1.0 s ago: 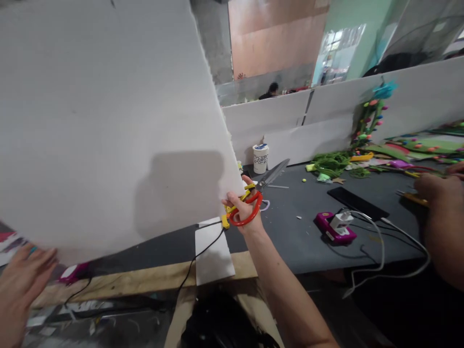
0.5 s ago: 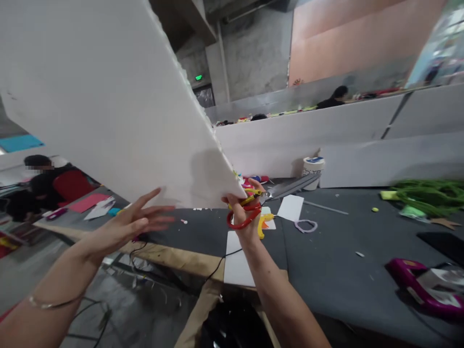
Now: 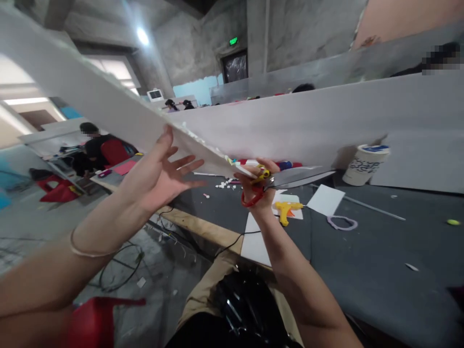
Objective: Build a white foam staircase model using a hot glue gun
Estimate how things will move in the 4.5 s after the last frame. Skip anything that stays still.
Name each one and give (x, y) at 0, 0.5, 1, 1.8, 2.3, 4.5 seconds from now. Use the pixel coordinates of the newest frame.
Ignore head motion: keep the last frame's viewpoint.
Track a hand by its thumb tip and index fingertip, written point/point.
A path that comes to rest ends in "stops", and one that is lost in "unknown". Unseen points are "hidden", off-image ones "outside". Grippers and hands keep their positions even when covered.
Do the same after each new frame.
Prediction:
large foam board with balloon print: (109, 111) (150, 144) (193, 163) (190, 152) (194, 157) (204, 161)
red and yellow scissors: (267, 182) (280, 176) (317, 235) (273, 231) (266, 230) (264, 229)
left hand: (166, 127)/(187, 140) (187, 153)/(199, 149) (228, 199)/(230, 190) (228, 207)/(231, 201) (225, 204)/(231, 209) (228, 206)/(233, 209)
right hand: (236, 174)/(253, 161) (247, 172)/(265, 157) (303, 229)/(299, 217) (263, 229)/(259, 227) (259, 229)/(253, 225) (255, 226)/(253, 229)

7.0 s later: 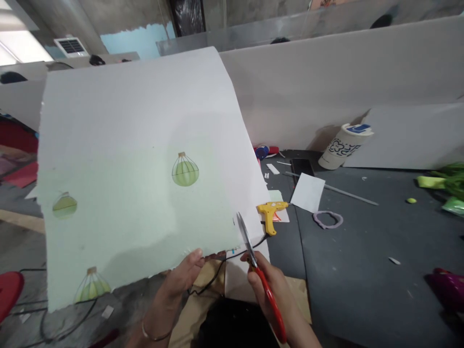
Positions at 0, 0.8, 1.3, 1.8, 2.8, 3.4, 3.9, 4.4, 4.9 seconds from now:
large foam board with balloon print: (145, 174) (129, 173) (101, 124) (125, 129) (124, 139) stops
red and yellow scissors: (258, 271) (251, 267) (312, 233) (332, 231) (339, 232) stops
plain white foam staircase: hidden (246, 202) (246, 202) (246, 202) (246, 202) (244, 199) (246, 220) (244, 227) (243, 227)
small white foam rectangle: hidden (253, 227) (253, 227) (253, 227) (264, 203) (273, 186) (263, 193) (259, 200) (257, 203)
left hand: (205, 249)/(224, 259) (191, 236)/(197, 221) (165, 176)/(162, 174) (170, 166)/(174, 171) (236, 184)/(232, 189) (248, 189)/(242, 187) (252, 210)/(251, 202) (253, 215)/(253, 206) (251, 214)/(250, 203)
right hand: (245, 272)/(241, 266) (239, 269)/(235, 264) (300, 235)/(303, 222) (333, 234)/(337, 224) (269, 209)/(266, 213) (278, 190)/(277, 191) (270, 198)/(268, 197) (265, 203)/(264, 201) (264, 204)/(262, 202)

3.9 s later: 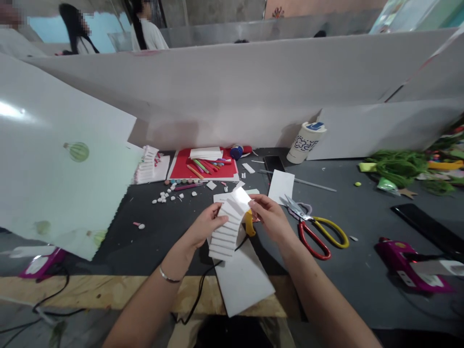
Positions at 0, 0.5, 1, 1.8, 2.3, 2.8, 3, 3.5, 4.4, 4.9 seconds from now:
plain white foam staircase: (227, 230) (227, 236) (224, 236) (224, 235) (224, 235) (226, 222) (226, 223) (250, 216) (277, 215) (281, 207)
pink-decorated foam staircase model on base: (151, 165) (151, 165) (151, 165) (151, 165) (151, 165) (153, 161) (152, 162) (190, 169) (215, 187) (223, 188)
small white foam rectangle: (241, 198) (238, 206) (237, 208) (236, 208) (241, 206) (243, 202) (243, 203) (262, 193) (276, 192) hidden
left hand: (232, 218)/(231, 209) (234, 223)/(233, 212) (232, 222)/(229, 209) (233, 224)/(231, 210) (185, 186)/(180, 180) (158, 172)/(146, 170) (154, 172)/(144, 171) (188, 180)/(167, 166) (211, 201)/(186, 184) (218, 203)/(192, 184)
right hand: (248, 203)/(247, 201) (245, 208)/(243, 206) (243, 209)/(241, 207) (242, 211)/(242, 210) (246, 208)/(246, 208) (249, 205)/(248, 205) (249, 204)/(248, 205) (268, 194)/(268, 194) (280, 193)/(278, 193) (281, 191)/(278, 189)

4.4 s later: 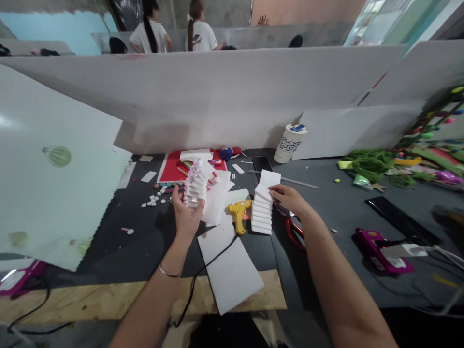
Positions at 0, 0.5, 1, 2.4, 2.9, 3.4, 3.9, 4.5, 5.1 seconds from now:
pink-decorated foam staircase model on base: (204, 189) (212, 189) (228, 194) (227, 189) (230, 190) (234, 194) (237, 196) (187, 176) (143, 168)
left hand: (202, 203)/(177, 187) (208, 204)/(182, 187) (213, 202)/(203, 193) (219, 209)/(210, 195) (223, 212)/(213, 197) (225, 215)/(215, 198) (228, 217)/(217, 199) (175, 186)/(175, 183) (138, 174)/(138, 172)
right hand: (268, 193)/(267, 193) (268, 191)/(266, 188) (239, 213)/(238, 200) (236, 219)/(228, 206) (237, 217)/(232, 201) (240, 215)/(238, 197) (244, 212)/(249, 190) (279, 202)/(277, 205) (266, 225)/(272, 212)

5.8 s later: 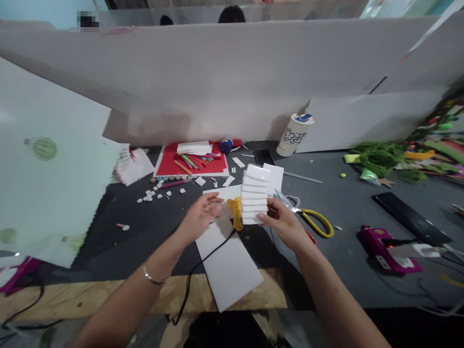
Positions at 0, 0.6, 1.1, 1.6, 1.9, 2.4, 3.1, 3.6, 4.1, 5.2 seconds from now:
plain white foam staircase: (254, 194) (220, 194) (230, 196) (235, 201) (239, 203) (244, 206) (235, 228) (216, 222) (218, 230) (224, 232)
small white foam rectangle: hidden (265, 190) (265, 190) (265, 190) (265, 190) (265, 190) (265, 190) (264, 189) (248, 190) (238, 202)
left hand: (219, 205)/(217, 196) (222, 205)/(223, 198) (228, 210)/(229, 202) (232, 215)/(234, 205) (233, 218)/(235, 209) (236, 221)/(237, 215) (236, 222)/(234, 214) (219, 213)/(218, 208) (226, 223)/(224, 214) (229, 227)/(227, 212)
right hand: (256, 214)/(258, 206) (246, 225)/(233, 216) (249, 224)/(235, 212) (251, 222)/(238, 208) (255, 221)/(242, 204) (258, 217)/(250, 198) (248, 215)/(250, 195) (272, 191)/(269, 188) (256, 196)/(253, 192) (245, 206)/(242, 202)

